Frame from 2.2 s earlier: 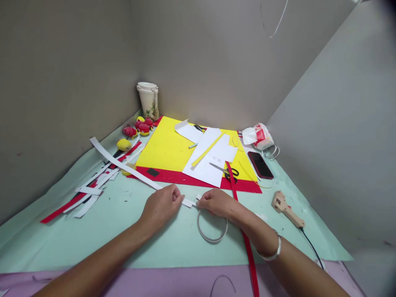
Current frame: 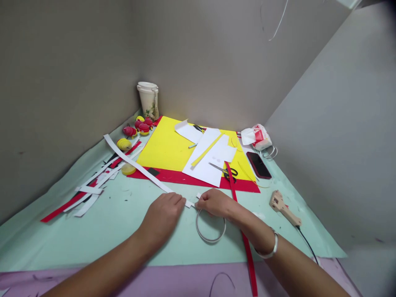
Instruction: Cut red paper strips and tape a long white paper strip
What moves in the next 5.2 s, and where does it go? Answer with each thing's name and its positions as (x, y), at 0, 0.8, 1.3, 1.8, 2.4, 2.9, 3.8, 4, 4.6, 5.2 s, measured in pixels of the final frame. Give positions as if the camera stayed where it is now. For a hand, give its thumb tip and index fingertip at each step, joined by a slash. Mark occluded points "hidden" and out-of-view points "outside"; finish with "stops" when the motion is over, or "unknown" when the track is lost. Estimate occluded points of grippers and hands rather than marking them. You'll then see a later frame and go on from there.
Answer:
thin roll of tape: (210, 225) (209, 225) (210, 219) (205, 219) (190, 220) (189, 222) (194, 231) stops
long white paper strip: (141, 170) (141, 170) (140, 170) (141, 170) (147, 169) stops
long white paper strip: hidden hidden hidden hidden (265, 238) (257, 233) (255, 238) stops
left hand: (179, 206)/(183, 208) (176, 213)/(189, 202) (188, 203)/(192, 203) (195, 209)/(197, 201) (196, 200)/(196, 202) (195, 207)/(194, 205) (194, 216)/(197, 207) stops
right hand: (199, 206)/(206, 213) (197, 204)/(205, 213) (203, 204)/(201, 199) (195, 202)/(197, 199) (209, 197)/(206, 194) (210, 212)/(202, 207) (209, 218)/(198, 208) stops

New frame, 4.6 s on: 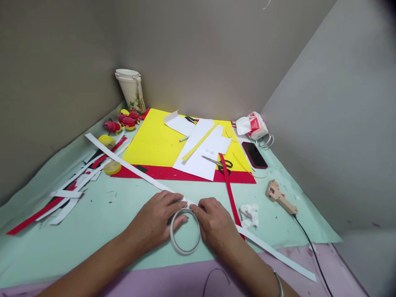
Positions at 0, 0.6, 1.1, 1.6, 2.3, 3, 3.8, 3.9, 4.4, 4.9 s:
thin roll of tape: (185, 231) (186, 232) (186, 232) (185, 232) (187, 233) (187, 232) (218, 221) (218, 221) hidden hidden
long white paper strip: (248, 235) (249, 235) (248, 234) (248, 235) (250, 238) (303, 274) (303, 274) (303, 274) hidden hidden
right hand: (200, 214)/(190, 206) (199, 214)/(189, 207) (200, 215)/(190, 207) (199, 215)/(189, 206) (201, 217)/(190, 208) (181, 258)/(185, 261) (206, 216)/(202, 202) (209, 215)/(202, 208) (209, 213)/(203, 208) (215, 216)/(202, 210)

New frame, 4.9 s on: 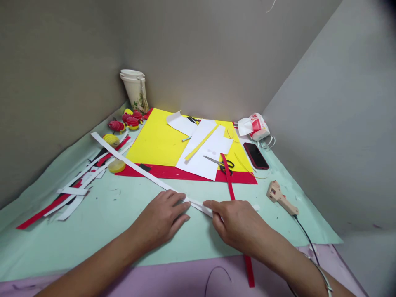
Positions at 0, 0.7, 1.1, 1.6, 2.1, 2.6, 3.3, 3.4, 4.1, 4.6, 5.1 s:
thin roll of tape: hidden hidden hidden hidden hidden hidden hidden hidden (217, 211) (208, 205) (209, 191)
left hand: (187, 214)/(192, 205) (187, 215)/(192, 206) (186, 215)/(192, 207) (186, 215)/(192, 206) (186, 215)/(192, 201) (188, 216)/(193, 203) (193, 227)/(198, 206) (195, 229)/(199, 207) (200, 229)/(203, 210) (201, 219)/(203, 206) (204, 197)/(203, 201)
right hand: (218, 215)/(204, 209) (218, 214)/(212, 218) (219, 215)/(215, 219) (223, 219)/(216, 221) (223, 220)/(214, 221) (221, 218)/(215, 220) (221, 218)/(212, 218) (220, 218)/(212, 217) (219, 205)/(203, 196) (208, 201)/(192, 193) (232, 179)/(225, 171)

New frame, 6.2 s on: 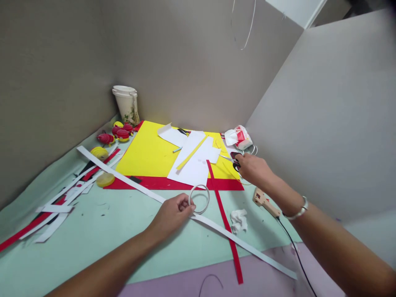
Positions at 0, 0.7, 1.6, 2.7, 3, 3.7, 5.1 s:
thin roll of tape: (199, 199) (200, 198) (198, 197) (197, 196) (196, 196) (185, 181) (193, 185)
black-handled scissors: (236, 163) (204, 263) (197, 249) (198, 247) (200, 256) (228, 197) (230, 200)
left hand: (195, 206)/(194, 210) (196, 205)/(194, 209) (196, 205)/(193, 209) (196, 204)/(191, 208) (195, 204)/(190, 208) (186, 191)/(182, 196) (190, 196)/(187, 196)
right hand: (242, 165)/(237, 160) (210, 275)/(194, 262) (203, 246)/(187, 244) (205, 245)/(189, 243) (205, 252)/(189, 249) (231, 200)/(231, 196) (213, 218)/(207, 204)

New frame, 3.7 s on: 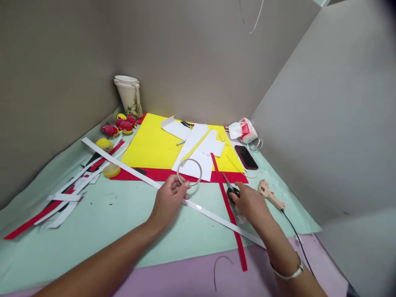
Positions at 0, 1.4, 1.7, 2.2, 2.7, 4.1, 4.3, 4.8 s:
thin roll of tape: (189, 172) (197, 176) (211, 198) (228, 210) (225, 211) (216, 222) (214, 226) (211, 229)
left hand: (190, 182)/(186, 187) (195, 187)/(191, 187) (203, 202)/(204, 201) (206, 206)/(208, 207) (208, 216)/(205, 219) (205, 211)/(198, 214) (204, 214)/(197, 213) (194, 217)/(192, 214)
right hand: (234, 192)/(235, 188) (217, 209)/(211, 195) (236, 207)/(232, 192) (237, 204)/(228, 204) (233, 207)/(226, 206) (231, 214)/(217, 218) (220, 215)/(218, 224) (206, 223)/(199, 223)

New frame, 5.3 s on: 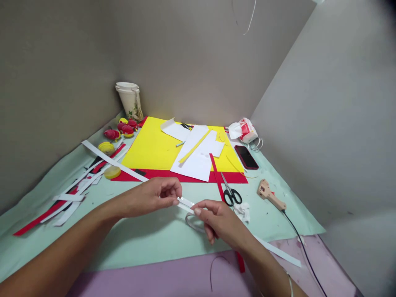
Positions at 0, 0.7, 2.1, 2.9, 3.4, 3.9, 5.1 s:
thin roll of tape: (199, 222) (205, 216) (211, 224) stops
left hand: (180, 201)/(178, 201) (176, 195)/(176, 196) (174, 194)/(174, 194) (174, 195)/(174, 195) (174, 196)/(173, 197) (174, 196)/(174, 197) (167, 220)/(184, 203)
right hand: (194, 210)/(189, 213) (198, 205)/(192, 201) (204, 207)/(194, 209) (203, 207)/(196, 213) (203, 207)/(197, 214) (203, 208)/(197, 214) (202, 208)/(193, 208)

